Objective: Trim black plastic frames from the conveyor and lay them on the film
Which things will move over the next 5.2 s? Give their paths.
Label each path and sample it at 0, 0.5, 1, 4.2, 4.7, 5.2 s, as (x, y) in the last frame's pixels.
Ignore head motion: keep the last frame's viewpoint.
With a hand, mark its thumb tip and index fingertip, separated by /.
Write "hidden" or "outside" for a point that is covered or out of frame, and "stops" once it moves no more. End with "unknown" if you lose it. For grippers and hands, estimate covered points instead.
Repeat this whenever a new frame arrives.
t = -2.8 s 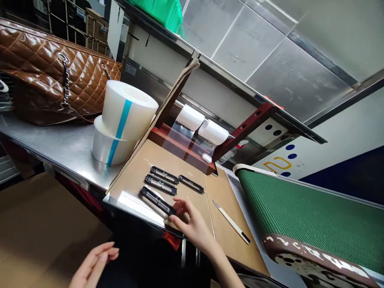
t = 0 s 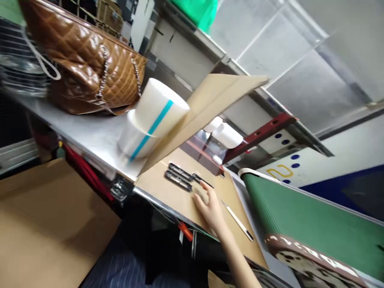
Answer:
black plastic frame: (178, 181) (179, 184) (179, 202) hidden hidden hidden
black plastic frame: (181, 172) (181, 172) (181, 172) (182, 173) (181, 171) (178, 193)
clear film strip on a roll: (189, 159) (189, 159) (189, 159) (189, 159) (189, 159) (200, 165)
right hand: (197, 193)/(199, 182) (196, 197)/(194, 187) (195, 220)/(193, 204) (189, 185)/(191, 168) (189, 179)/(190, 163) (191, 203)/(189, 185)

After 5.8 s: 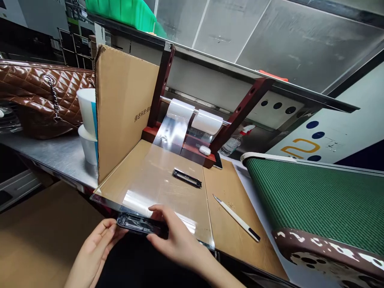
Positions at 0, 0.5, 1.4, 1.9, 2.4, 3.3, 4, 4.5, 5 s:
black plastic frame: (142, 225) (139, 221) (135, 223) (136, 223) (135, 225) (137, 222) (136, 215) stops
black plastic frame: (187, 178) (187, 178) (187, 178) (187, 178) (187, 178) (187, 178) (187, 178) (187, 181) (195, 206)
left hand: (116, 223)/(119, 223) (112, 223)/(113, 224) (106, 222)/(110, 218) (114, 225)/(118, 218) (111, 224)/(112, 224) (105, 224)/(106, 218) (100, 217)/(96, 204) unknown
right hand: (153, 237)/(149, 211) (150, 234)/(146, 215) (146, 235)/(143, 216) (147, 235)/(144, 216) (147, 236)/(144, 217) (149, 235)/(145, 216) (161, 210)/(162, 192) (193, 186)/(191, 173) (206, 216)/(205, 197)

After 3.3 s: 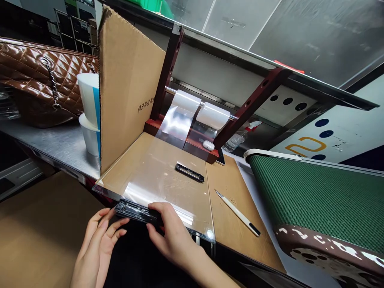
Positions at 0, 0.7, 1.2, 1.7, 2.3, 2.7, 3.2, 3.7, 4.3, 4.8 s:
black plastic frame: (190, 173) (190, 173) (190, 175) (199, 200) (213, 170) (216, 170) (216, 171) (214, 176) (211, 221) (209, 234)
clear film strip on a roll: (194, 158) (194, 158) (194, 158) (194, 158) (194, 158) (194, 158) (196, 152) (202, 164) (205, 179) (203, 175)
left hand: (107, 215)/(108, 208) (102, 208)/(98, 195) unknown
right hand: (152, 226)/(148, 208) (164, 203)/(165, 185) (195, 181)/(194, 168) (208, 210)/(208, 192) (216, 176)/(221, 166) (217, 178)/(224, 167) (217, 179)/(225, 167) (217, 185)/(223, 170) (222, 237)/(220, 212) (222, 247)/(216, 225)

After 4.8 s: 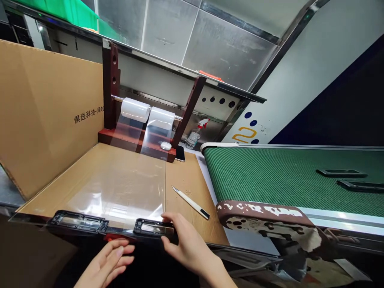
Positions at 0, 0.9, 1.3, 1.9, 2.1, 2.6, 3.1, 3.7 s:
black plastic frame: (156, 230) (142, 240) (136, 244) (135, 246) (134, 246) (132, 246) (134, 242) (132, 242)
left hand: (121, 240)/(126, 239) (118, 246)/(117, 252) (115, 247)/(114, 240) (111, 250)/(114, 241) (110, 251)/(114, 240) (114, 254)/(120, 241) (112, 254)/(109, 233) (106, 254)/(106, 235)
right hand: (168, 239)/(161, 219) (158, 251)/(152, 231) (152, 252)/(145, 235) (150, 253)/(143, 236) (149, 254)/(144, 236) (149, 254)/(142, 237) (147, 255)/(144, 235) (141, 266)/(144, 231)

